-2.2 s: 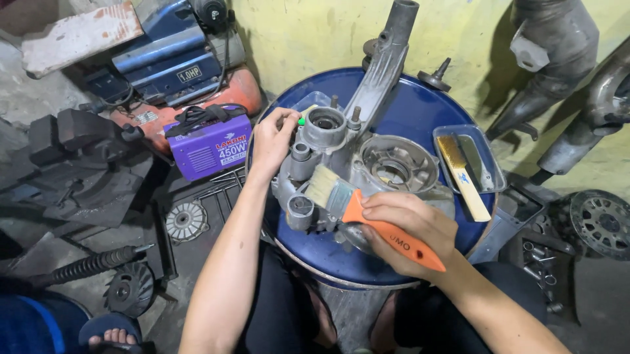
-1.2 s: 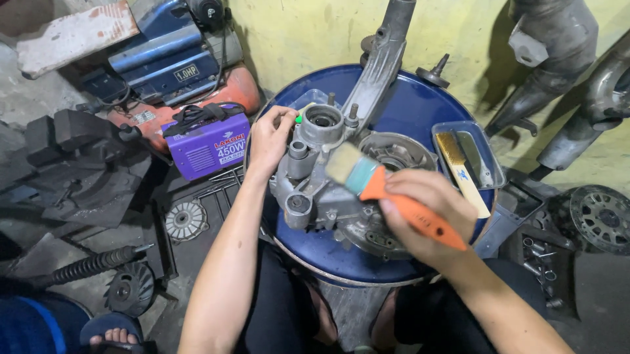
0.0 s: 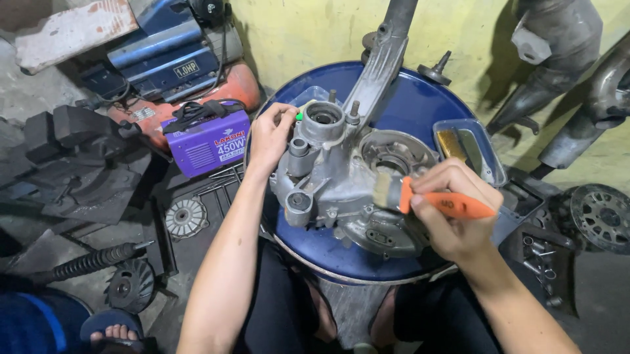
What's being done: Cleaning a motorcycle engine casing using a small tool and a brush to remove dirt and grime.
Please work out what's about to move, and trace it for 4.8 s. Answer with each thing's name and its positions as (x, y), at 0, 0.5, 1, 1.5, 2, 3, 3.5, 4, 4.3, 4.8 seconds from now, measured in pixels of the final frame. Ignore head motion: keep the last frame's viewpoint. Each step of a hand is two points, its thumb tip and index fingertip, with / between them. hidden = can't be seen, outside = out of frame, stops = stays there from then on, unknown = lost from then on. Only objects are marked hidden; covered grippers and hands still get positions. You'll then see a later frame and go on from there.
orange-handled paintbrush: (429, 200) (394, 181) (399, 184) (434, 196) (367, 242) (357, 263) (365, 264) (367, 269) (350, 274) (367, 260)
right hand: (409, 191)/(415, 193) (384, 178)/(383, 177) (391, 182)/(391, 176) (413, 188)/(422, 193) (353, 236)/(349, 231) (351, 265)/(349, 256) (352, 264)/(360, 273) (354, 268)/(370, 273) (337, 276)/(340, 269) (358, 256)/(360, 254)

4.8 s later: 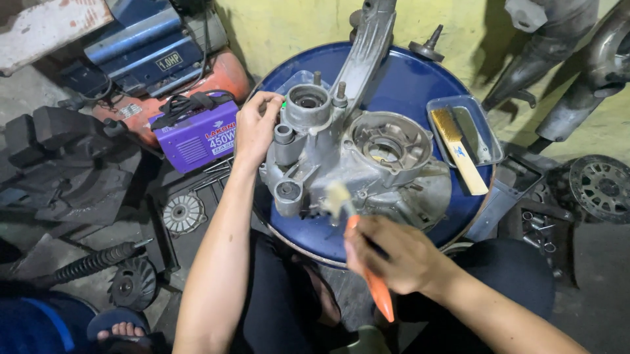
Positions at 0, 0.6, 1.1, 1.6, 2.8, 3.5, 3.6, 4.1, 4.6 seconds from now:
orange-handled paintbrush: (360, 246) (350, 250) (399, 224) (410, 218) (391, 168) (426, 191) (419, 190) (408, 231) (425, 225)
right hand: (352, 243)/(353, 241) (342, 251)/(334, 242) (389, 220)/(385, 220) (393, 210)/(391, 210) (375, 160)/(377, 154) (405, 185)/(405, 185) (401, 187)/(398, 185) (398, 244)/(395, 227) (408, 219)/(404, 219)

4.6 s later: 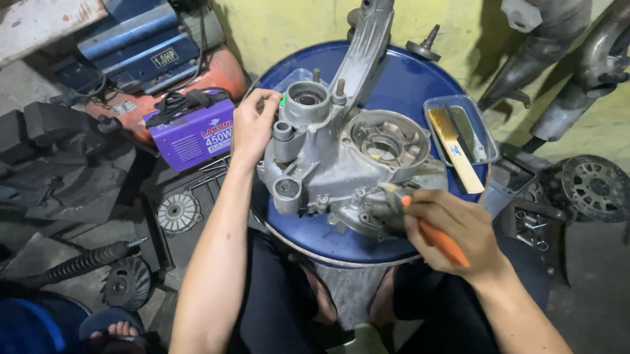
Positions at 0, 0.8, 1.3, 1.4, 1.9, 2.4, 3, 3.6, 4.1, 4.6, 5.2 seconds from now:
orange-handled paintbrush: (421, 221) (455, 199) (413, 229) (405, 229) (358, 236) (394, 225) (413, 211) (398, 176) (405, 136) (416, 110) (410, 144)
right hand: (405, 215)/(400, 216) (438, 186)/(443, 186) (397, 221)/(392, 208) (387, 224)/(385, 212) (349, 231)/(337, 229) (382, 218)/(382, 210) (387, 213)/(391, 200) (382, 164)/(390, 160) (390, 132)/(383, 136) (411, 96)/(404, 100) (382, 140)/(391, 112)

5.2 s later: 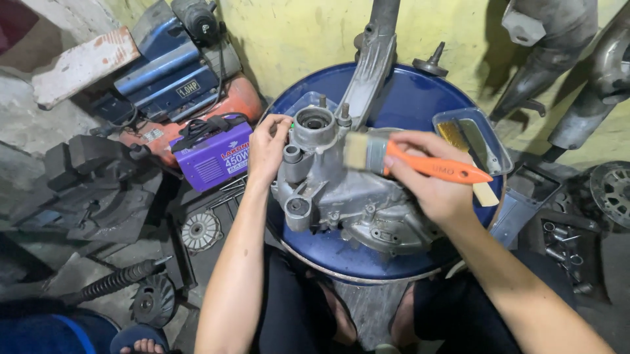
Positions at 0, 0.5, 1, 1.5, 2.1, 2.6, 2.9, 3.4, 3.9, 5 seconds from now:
orange-handled paintbrush: (413, 162) (401, 183) (402, 179) (410, 155) (404, 168) (397, 187) (404, 165) (391, 189) (408, 172) (409, 179)
right hand: (386, 159)/(393, 132) (373, 187)/(376, 162) (376, 185)/(383, 164) (388, 155)/(394, 139) (382, 169)/(389, 155) (372, 188)/(380, 175) (382, 165)/(387, 149) (368, 191)/(375, 179) (382, 169)/(388, 156) (384, 174)/(387, 164)

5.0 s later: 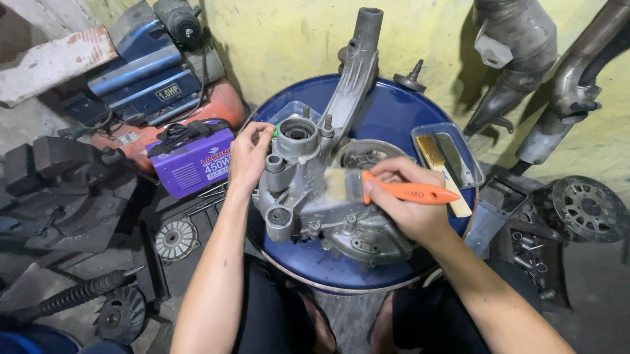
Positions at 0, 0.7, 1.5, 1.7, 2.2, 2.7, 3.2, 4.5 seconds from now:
orange-handled paintbrush: (389, 190) (382, 188) (380, 195) (392, 198) (387, 195) (405, 230) (402, 231) (410, 246)
right hand: (365, 184)/(369, 175) (359, 177)/(361, 170) (355, 181)/(359, 178) (368, 183)/(369, 185) (362, 178)/(361, 175) (382, 215)/(378, 215) (381, 218)/(379, 220) (402, 241)/(408, 235)

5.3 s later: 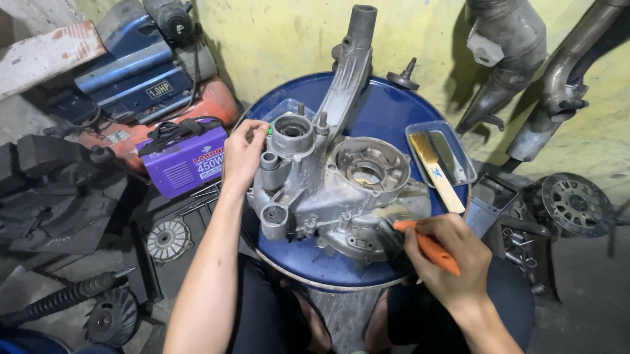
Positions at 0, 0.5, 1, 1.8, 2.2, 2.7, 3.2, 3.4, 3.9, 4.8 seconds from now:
orange-handled paintbrush: (415, 239) (385, 264) (378, 265) (377, 267) (388, 259) (381, 260) (380, 260) (390, 261) (387, 260) (384, 264)
right hand: (409, 229)/(418, 235) (373, 256)/(386, 264) (368, 257)/(384, 270) (370, 257)/(386, 275) (385, 249)/(396, 262) (375, 252)/(387, 262) (370, 254)/(381, 259) (383, 251)/(399, 268) (380, 252)/(390, 263) (378, 257)/(392, 271)

